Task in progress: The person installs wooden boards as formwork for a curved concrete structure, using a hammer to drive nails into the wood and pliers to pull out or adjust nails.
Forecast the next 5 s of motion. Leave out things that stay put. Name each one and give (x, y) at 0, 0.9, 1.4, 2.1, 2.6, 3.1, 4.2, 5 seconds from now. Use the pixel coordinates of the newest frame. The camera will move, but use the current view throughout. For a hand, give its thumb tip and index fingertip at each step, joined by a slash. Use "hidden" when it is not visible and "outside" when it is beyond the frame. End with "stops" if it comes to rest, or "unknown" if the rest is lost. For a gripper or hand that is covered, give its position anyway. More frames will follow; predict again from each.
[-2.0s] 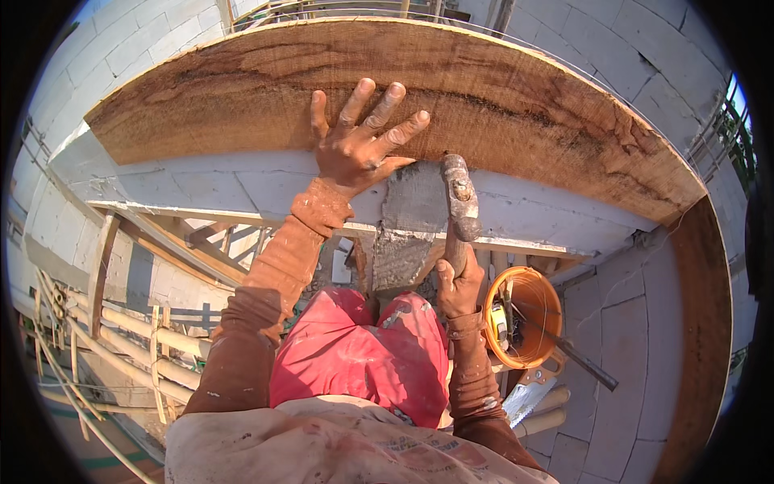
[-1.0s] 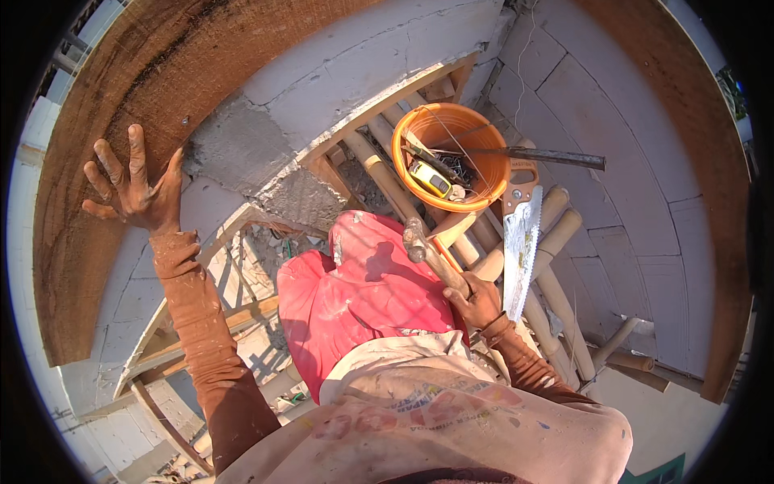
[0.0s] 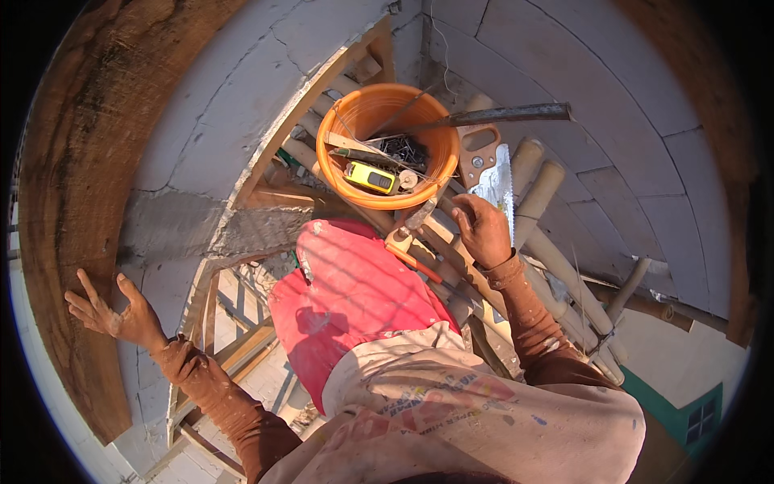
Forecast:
ball-peen hammer with wooden handle: (445, 250) (445, 250) (445, 250) (445, 250) (445, 250) (438, 245) (418, 125) (288, 73)
steel nail: hidden hidden hidden (345, 206) (306, 298) (209, 165) outside outside
left hand: (113, 272)/(81, 267) (225, 337)/(203, 320) (255, 311)/(239, 292) (282, 291)/(271, 271) (299, 313)/(301, 297) (212, 165)/(206, 159) outside outside
right hand: (455, 211)/(459, 202) (413, 144)/(414, 142) (419, 157)/(421, 151) (364, 184)/(386, 197) (309, 296)/(319, 298) (430, 262)/(432, 244) (429, 157)/(371, 159) (319, 55)/(282, 49)

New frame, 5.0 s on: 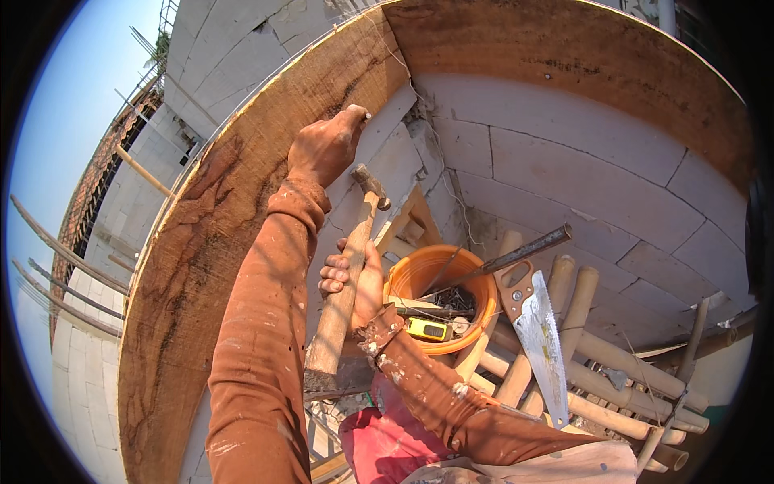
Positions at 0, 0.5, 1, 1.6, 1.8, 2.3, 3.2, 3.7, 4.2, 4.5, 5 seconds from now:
ball-peen hammer with wooden handle: (350, 260) (348, 259) (379, 245) (372, 244) (365, 238) (375, 237) (373, 230) (423, 176) (433, 141) (418, 134) (429, 129)
steel nail: (365, 117) (363, 117) (359, 106) (363, 91) (362, 92) (361, 91) (359, 91) (377, 84) (388, 60) stops
left hand: (362, 123)/(362, 114) (361, 121)/(359, 114) (351, 111)/(346, 105) (351, 98)/(346, 94) (350, 100)/(348, 95) (355, 98)/(348, 95) (350, 98)/(344, 93) (363, 91)/(357, 86) (373, 71)/(369, 65) stops
right hand: (371, 239)/(343, 239) (366, 234)/(338, 240) (386, 240)/(356, 249) (378, 233)/(350, 242) (372, 227)/(344, 238) (385, 229)/(357, 241) (378, 215)/(353, 227) (405, 192)/(408, 190) (412, 163)/(419, 163) (401, 148)/(415, 141) (408, 144)/(419, 138)

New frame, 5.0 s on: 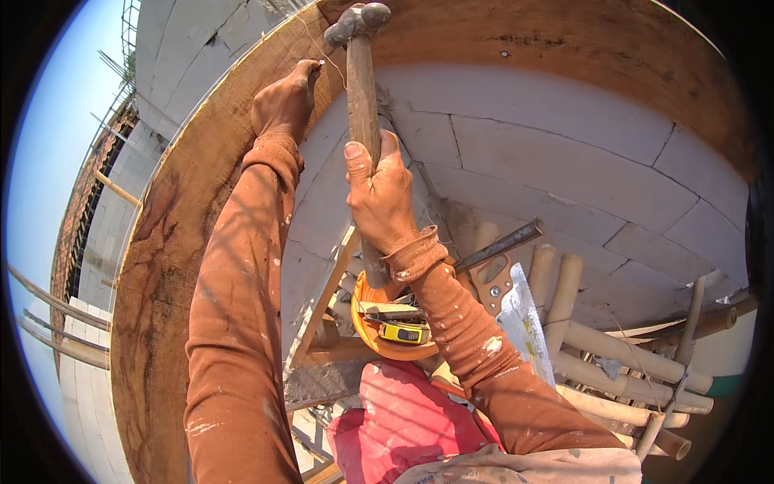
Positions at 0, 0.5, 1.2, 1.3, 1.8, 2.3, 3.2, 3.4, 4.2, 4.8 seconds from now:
ball-peen hammer with wooden handle: (364, 131) (374, 113) (372, 138) (373, 136) (362, 139) (363, 122) (384, 105) (353, 142) (354, 143) (361, 132)
left hand: (312, 75)/(310, 69) (316, 73)/(314, 67) (320, 84)/(308, 66) (323, 115)/(309, 79) (304, 127)/(304, 85) (304, 128)/(302, 86) (308, 126)/(308, 84) (305, 126)/(304, 85) (304, 128)/(304, 86) (310, 122)/(311, 83)
right hand: (346, 149)/(363, 139) (351, 144)/(368, 133) (359, 152)/(370, 148) (359, 151)/(370, 151) (353, 148)/(369, 140) (347, 147)/(360, 140) (361, 134)/(372, 124) (345, 154)/(360, 147) (346, 156)/(355, 153) (346, 150)/(361, 145)

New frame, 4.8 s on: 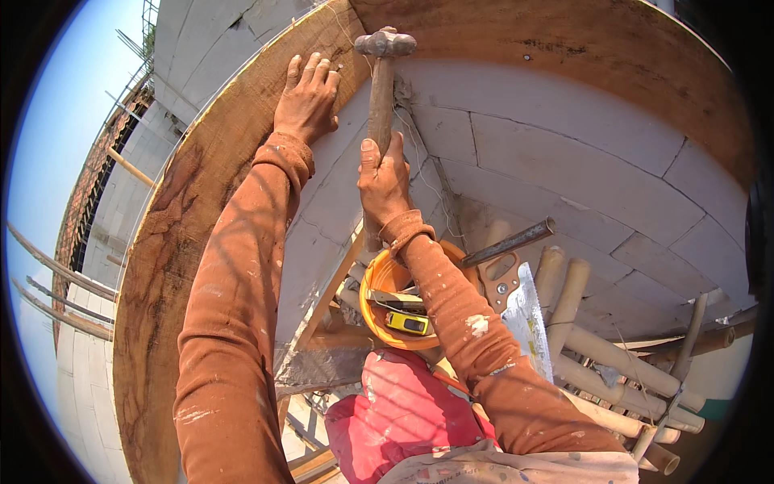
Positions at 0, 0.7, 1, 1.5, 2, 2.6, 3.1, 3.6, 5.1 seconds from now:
ball-peen hammer with wooden handle: (380, 125) (375, 129) (377, 127) (365, 137) (548, 204) (534, 363) (548, 349) (527, 351) (474, 347)
steel nail: hidden hidden hidden hidden hidden hidden hidden (427, 287) (368, 309)
left hand: (329, 112)/(333, 74) (328, 113)/(331, 76) (327, 113)/(330, 74) (324, 115)/(326, 79) (338, 117)/(337, 79) (420, 302)/(425, 299) (439, 307)/(437, 301) (430, 290)/(432, 283) (376, 305)/(373, 299)
right hand: (365, 140)/(379, 136) (363, 146)/(375, 145) (365, 144)/(374, 144) (356, 151)/(365, 155) (521, 238)/(520, 223) (513, 397)/(520, 380) (525, 380)/(531, 372) (509, 381)/(516, 373) (451, 403)/(457, 384)

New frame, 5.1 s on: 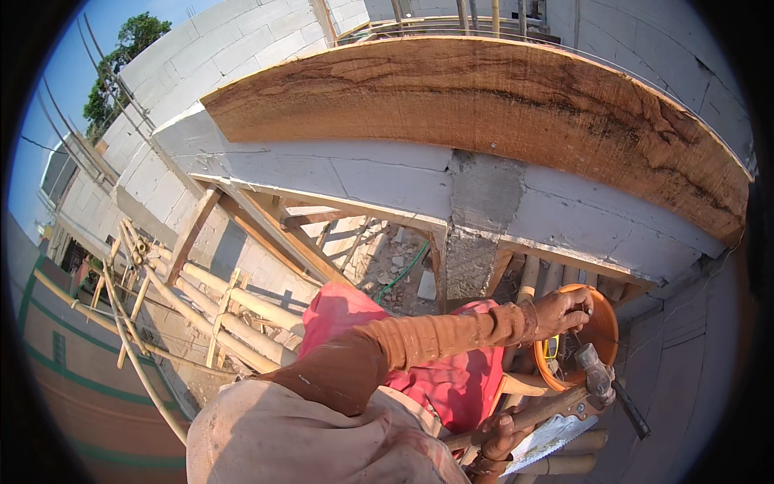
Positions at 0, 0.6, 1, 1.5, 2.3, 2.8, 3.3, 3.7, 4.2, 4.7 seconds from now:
ball-peen hammer with wooden handle: (547, 409) (416, 360) (377, 254) (441, 200) (464, 255) (462, 328) (414, 413) (423, 420) stops
black-handled pincer pliers: (562, 329) (562, 329) (562, 329) (562, 329) (562, 329) (562, 329) (562, 329) (562, 329) (571, 336) (585, 354)
steel nail: (577, 311) (286, 174) (287, 143) (285, 142) (345, 184) (374, 192) (416, 308) (425, 340) (409, 341) (432, 331)
left hand: (585, 319)/(585, 313) (274, 169)/(280, 167) (277, 142)/(283, 141) (275, 141)/(277, 142) (340, 174)/(347, 167) (370, 183)/(377, 173) (422, 298)/(429, 296) (434, 341)/(440, 338) (419, 340)/(424, 338) (438, 334)/(443, 329)
right hand: (507, 415)/(517, 409) (391, 385)/(405, 383) (379, 292)/(398, 260) (451, 218)/(457, 191) (456, 273)/(463, 263) (440, 339)/(450, 328) (408, 438)/(427, 418) (578, 353)/(579, 346) (563, 357)/(572, 353) (612, 353)/(613, 343)

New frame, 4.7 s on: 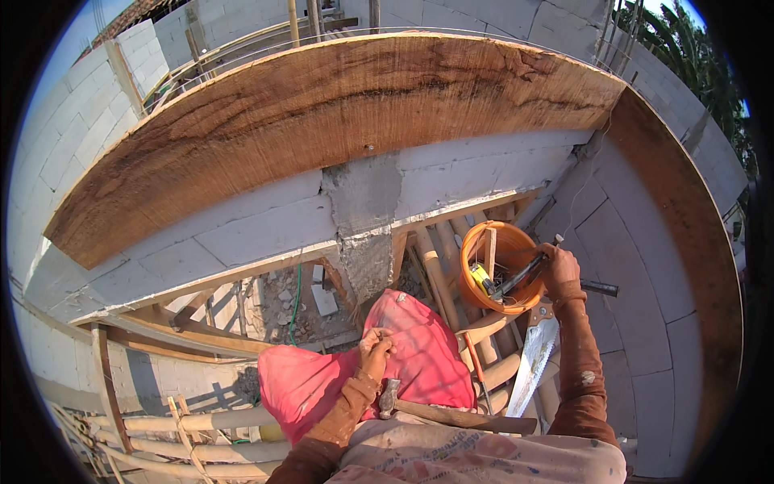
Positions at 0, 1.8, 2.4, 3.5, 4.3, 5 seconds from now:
black-handled pincer pliers: (524, 273) (421, 210) (424, 203) (407, 157) (357, 209) (377, 176)
left hand: (387, 339)/(388, 332) (170, 184)/(146, 200) (134, 209)/(125, 222) (139, 205)/(127, 193) stops
right hand: (543, 259)/(539, 251) (448, 241)/(422, 203) (465, 229)/(436, 198) (506, 194)/(475, 179) (445, 199)/(416, 219) (475, 197)/(463, 190)

